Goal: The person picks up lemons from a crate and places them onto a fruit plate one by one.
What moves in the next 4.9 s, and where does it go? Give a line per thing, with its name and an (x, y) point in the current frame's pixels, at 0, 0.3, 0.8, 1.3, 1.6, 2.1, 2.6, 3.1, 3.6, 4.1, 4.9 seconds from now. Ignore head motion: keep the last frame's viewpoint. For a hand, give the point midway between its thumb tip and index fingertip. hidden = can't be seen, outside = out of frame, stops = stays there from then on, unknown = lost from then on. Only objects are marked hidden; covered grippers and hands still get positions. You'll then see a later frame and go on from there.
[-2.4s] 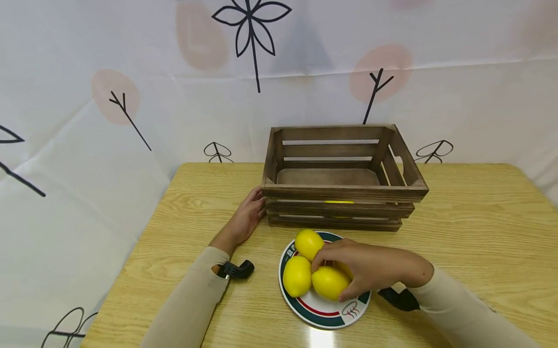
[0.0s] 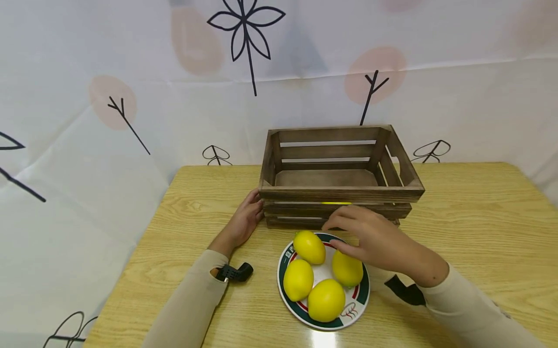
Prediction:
right hand: (335, 241) (339, 232) (341, 213) (340, 172) (332, 151) (320, 149) (318, 166) (321, 179) (321, 188) (321, 192) (337, 190)

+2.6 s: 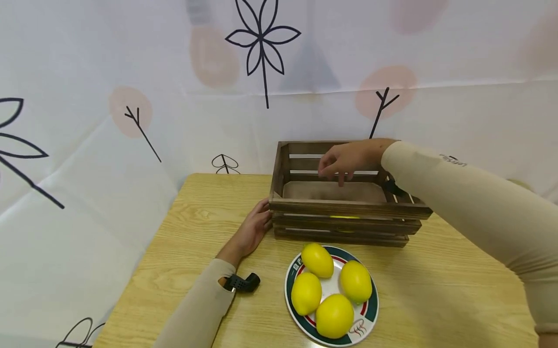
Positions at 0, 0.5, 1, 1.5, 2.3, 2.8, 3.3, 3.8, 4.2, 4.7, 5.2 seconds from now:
yellow lemon: (345, 216) (345, 216) (345, 216) (343, 214) (343, 204) (343, 202) (343, 202) (337, 195) (336, 184) (343, 173) (349, 169)
right hand: (328, 177) (331, 190) (330, 199) (330, 203) (346, 202) (342, 200) (341, 201) (336, 195) (336, 184) (344, 172) (353, 168)

